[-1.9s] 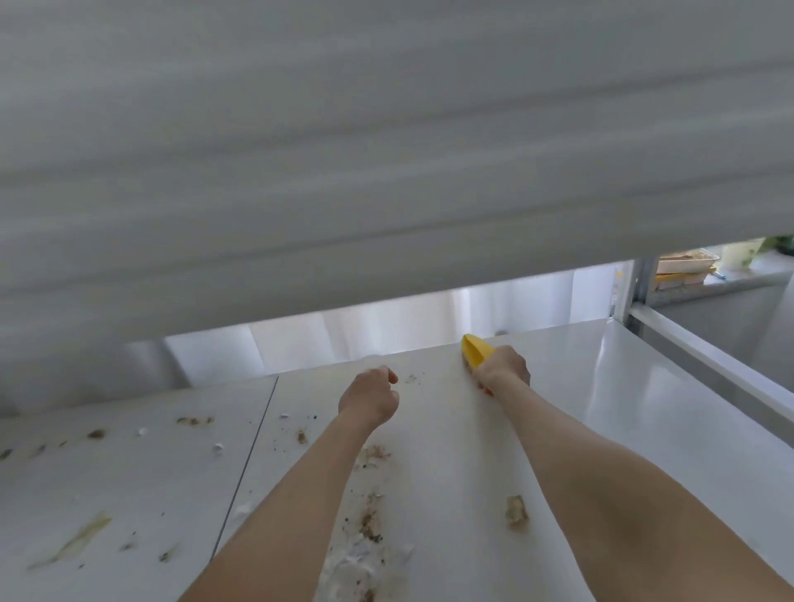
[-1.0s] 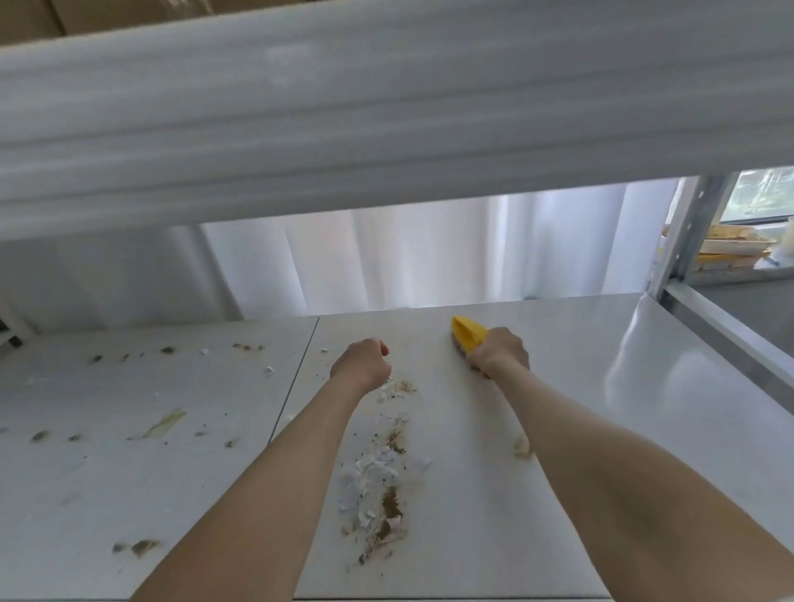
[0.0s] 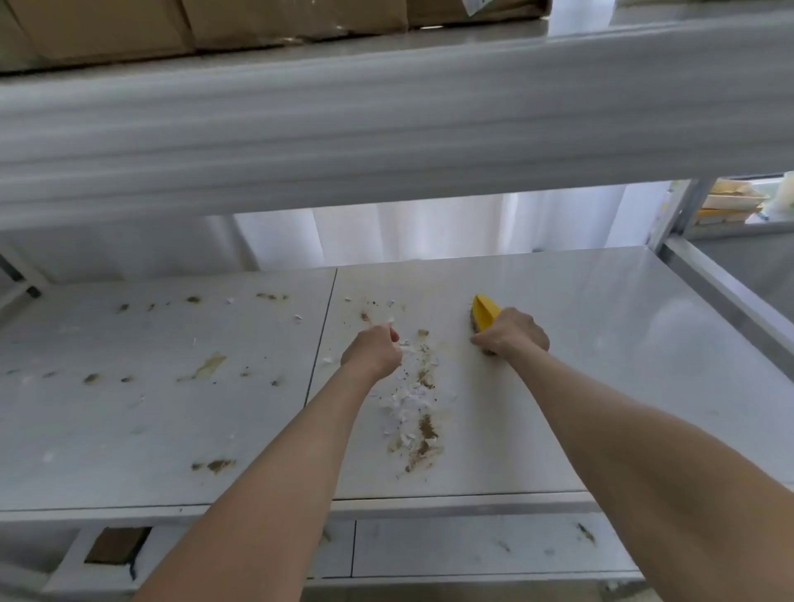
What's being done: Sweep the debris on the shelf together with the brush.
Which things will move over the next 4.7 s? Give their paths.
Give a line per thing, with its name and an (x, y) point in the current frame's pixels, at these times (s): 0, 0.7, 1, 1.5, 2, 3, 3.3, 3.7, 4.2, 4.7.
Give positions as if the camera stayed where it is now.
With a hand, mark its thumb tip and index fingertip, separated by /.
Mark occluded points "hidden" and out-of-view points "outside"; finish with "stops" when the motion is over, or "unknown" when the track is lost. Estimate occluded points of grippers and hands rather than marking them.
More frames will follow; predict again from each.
yellow scrub brush: (490, 320) (496, 341) (410, 359) (470, 362) (523, 368) (487, 399) (409, 411) (499, 445) (430, 395) (417, 367)
pile of white and brown debris: (413, 410) (413, 410) (418, 423) (409, 422) (409, 422) (409, 422) (392, 431) (394, 428) (389, 411) (391, 404)
left hand: (391, 344)/(393, 334) (381, 351)/(384, 339) (390, 366)/(394, 353) (381, 370)/(384, 356) (399, 375)/(400, 359) (370, 401)/(375, 386) (364, 423)/(365, 403) (374, 441)/(380, 433) (351, 418)/(354, 400) (347, 384)/(352, 371)
right hand: (479, 339)/(503, 328) (497, 357)/(508, 355) (411, 381)/(421, 377) (476, 382)/(486, 377) (526, 384)/(539, 384) (495, 419)/(503, 413) (417, 436)/(423, 436) (500, 458)/(507, 454) (434, 413)/(441, 411) (423, 384)/(437, 366)

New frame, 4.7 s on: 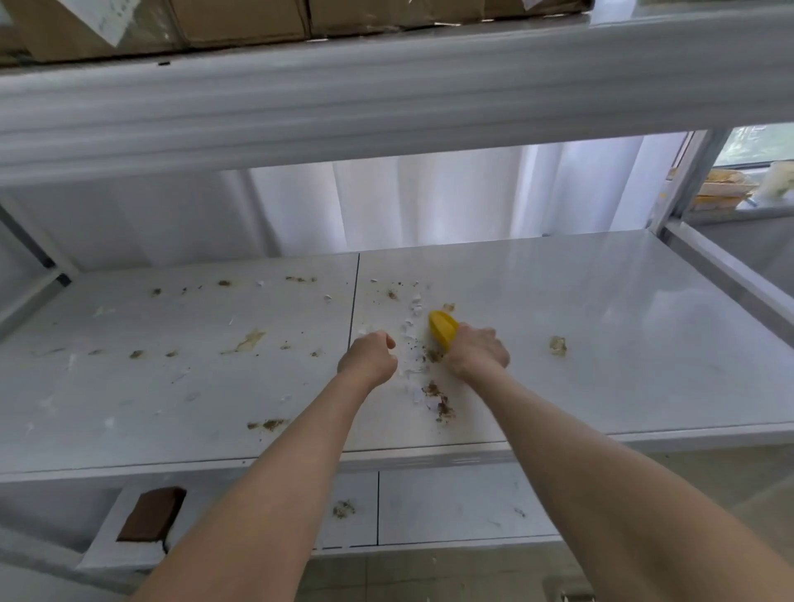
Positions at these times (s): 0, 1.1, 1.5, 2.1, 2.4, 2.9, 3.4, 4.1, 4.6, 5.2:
yellow scrub brush: (449, 335) (476, 303) (440, 317) (436, 333) (509, 334) (522, 336) (470, 353) (478, 257) (422, 258) (410, 304)
pile of white and brown debris: (426, 370) (422, 379) (424, 380) (425, 379) (422, 379) (422, 379) (430, 390) (419, 385) stops
left hand: (387, 351)/(389, 341) (384, 334)/(386, 325) (393, 336)/(395, 325) (400, 347)/(400, 337) (391, 358)/(389, 347) (415, 364)/(414, 353) (430, 365)/(427, 352) (393, 288)/(395, 279) (365, 286)/(367, 276) (374, 293)/(371, 280)
right hand: (457, 349)/(466, 335) (477, 312)/(489, 305) (449, 329)/(447, 310) (450, 349)/(444, 326) (517, 349)/(524, 334) (531, 350)/(532, 335) (478, 366)/(472, 352) (476, 264)/(487, 260) (431, 263)/(428, 257) (414, 320)/(418, 306)

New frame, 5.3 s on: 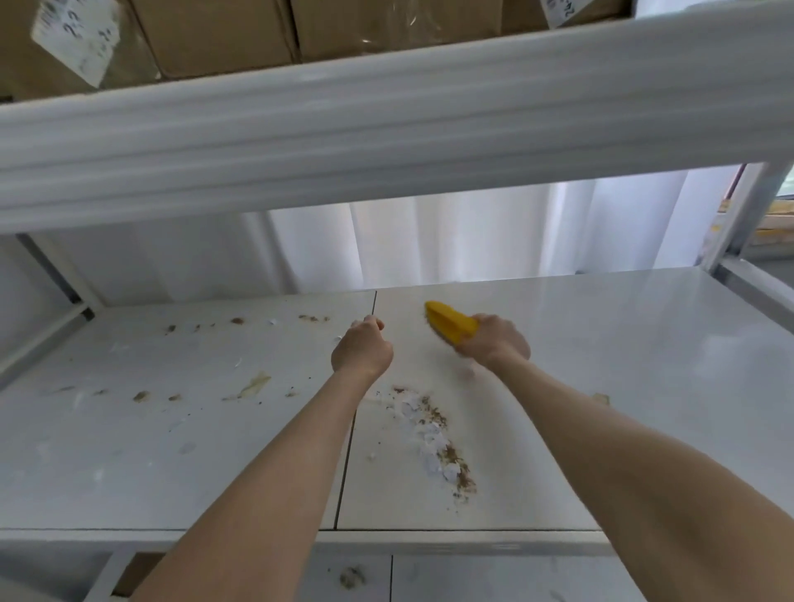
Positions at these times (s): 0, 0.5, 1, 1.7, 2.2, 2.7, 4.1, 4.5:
yellow scrub brush: (459, 326) (445, 319) (436, 377) (439, 396) (456, 392) (399, 365) (539, 395) (449, 431)
left hand: (380, 338)/(378, 321) (371, 335)/(372, 324) (388, 372)/(385, 351) (387, 407)/(385, 391) (358, 413)/(359, 396) (331, 408)/(335, 391) (388, 415)/(385, 395) (408, 429)/(405, 408)
right hand: (457, 344)/(465, 333) (459, 327)/(458, 321) (443, 391)/(444, 375) (465, 409)/(451, 387) (470, 411)/(468, 393) (417, 372)/(406, 360) (551, 416)/(560, 397) (459, 454)/(471, 428)

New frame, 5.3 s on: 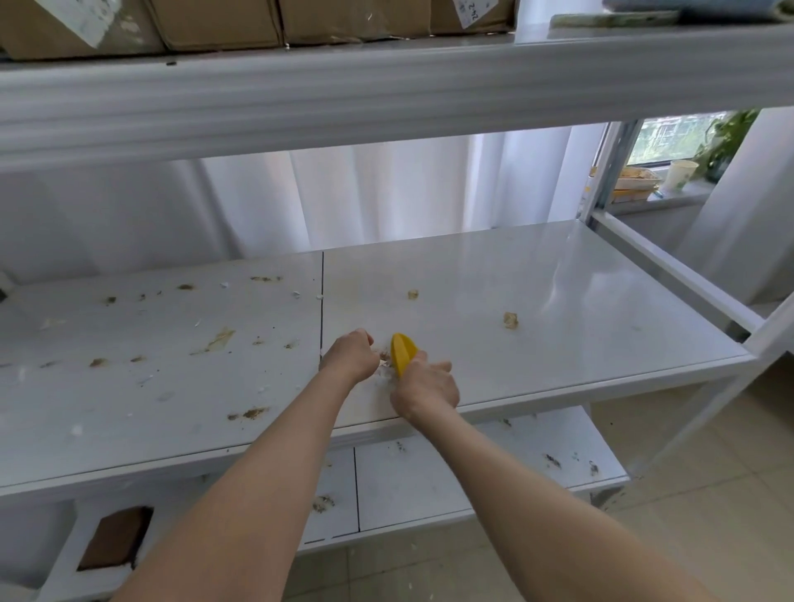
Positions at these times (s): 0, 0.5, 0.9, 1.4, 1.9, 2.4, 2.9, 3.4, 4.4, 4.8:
yellow scrub brush: (407, 360) (435, 342) (457, 312) (383, 331) (399, 308) (448, 322) (435, 369) (464, 340) (381, 339) (445, 330)
pile of white and brown debris: (386, 366) (389, 371) (389, 371) (389, 369) (385, 376) (385, 376) (394, 376) (380, 377) (376, 377) (374, 384)
left hand: (368, 351)/(367, 337) (358, 346)/(356, 335) (357, 338)/(357, 326) (360, 340)/(356, 331) (336, 345)/(333, 333) (360, 343)/(358, 329) (360, 355)/(357, 343) (358, 350)/(354, 339) (355, 349)/(353, 338) (360, 348)/(360, 335)
right hand: (406, 387)/(426, 361) (440, 359)/(454, 341) (463, 321)/(468, 316) (391, 339)/(387, 326) (410, 315)/(413, 300) (459, 332)/(460, 323) (433, 378)/(440, 379) (463, 350)/(473, 341) (389, 353)/(389, 332) (453, 344)/(463, 325)

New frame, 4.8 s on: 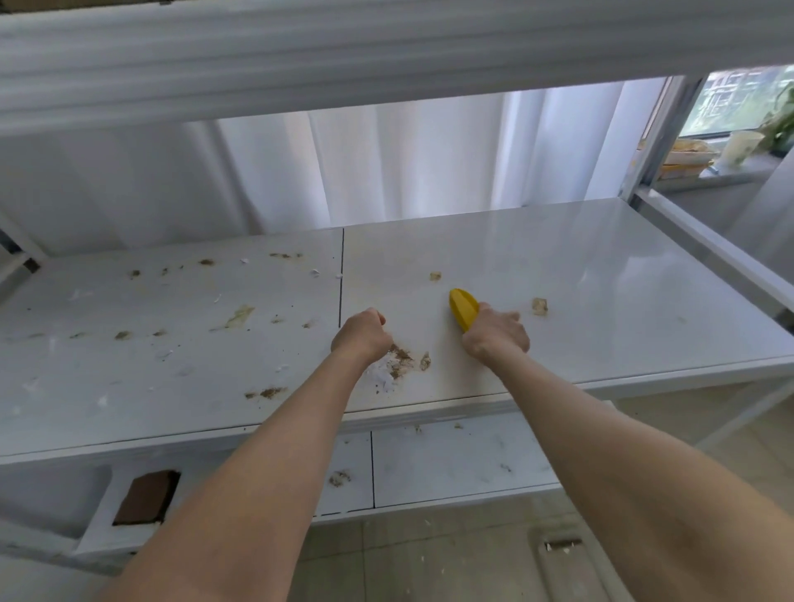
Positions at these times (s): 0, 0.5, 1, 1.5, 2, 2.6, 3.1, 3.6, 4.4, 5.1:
yellow scrub brush: (469, 315) (545, 325) (416, 337) (391, 291) (369, 333) (398, 342) (446, 345) (446, 337) (441, 329) (449, 332)
left hand: (379, 331)/(379, 317) (401, 327)/(402, 312) (377, 334)/(370, 319) (336, 322)/(336, 311) (332, 326)/(331, 316) (352, 343)/(350, 328) (362, 344)/(367, 334) (371, 340)/(371, 326) (433, 316)/(425, 340) (565, 426)/(563, 431)
right hand: (476, 331)/(488, 310) (548, 337)/(562, 314) (422, 355)/(429, 327) (406, 300)/(401, 286) (374, 343)/(367, 321) (413, 357)/(413, 336) (449, 362)/(467, 345) (450, 352)/(464, 339) (445, 317)/(467, 293) (582, 410)/(579, 416)

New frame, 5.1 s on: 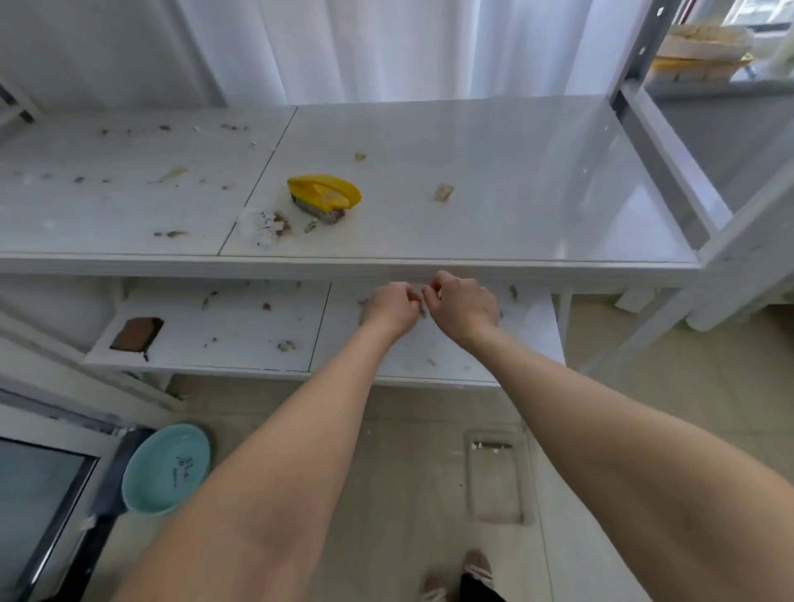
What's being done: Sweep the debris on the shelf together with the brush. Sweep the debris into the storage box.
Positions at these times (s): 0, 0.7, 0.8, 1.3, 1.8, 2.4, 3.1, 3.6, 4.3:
clear plastic storage box: (496, 477) (496, 477) (496, 477) (496, 477) (488, 475) (452, 471) (393, 383) (333, 347) (309, 347)
left hand: (415, 296)/(419, 303) (486, 421)/(491, 426) (488, 432)/(489, 429) (483, 461)/(477, 454) (466, 462)/(463, 461) (426, 439)/(419, 438) (327, 370)/(328, 378) (250, 324)/(249, 329) (228, 307)/(228, 308)
right hand: (428, 281)/(434, 291) (505, 416)/(498, 414) (503, 428)/(497, 426) (504, 465)/(507, 455) (518, 462)/(522, 451) (497, 442)/(495, 446) (451, 321)/(448, 329) (308, 196)/(319, 190) (307, 188)/(303, 174)

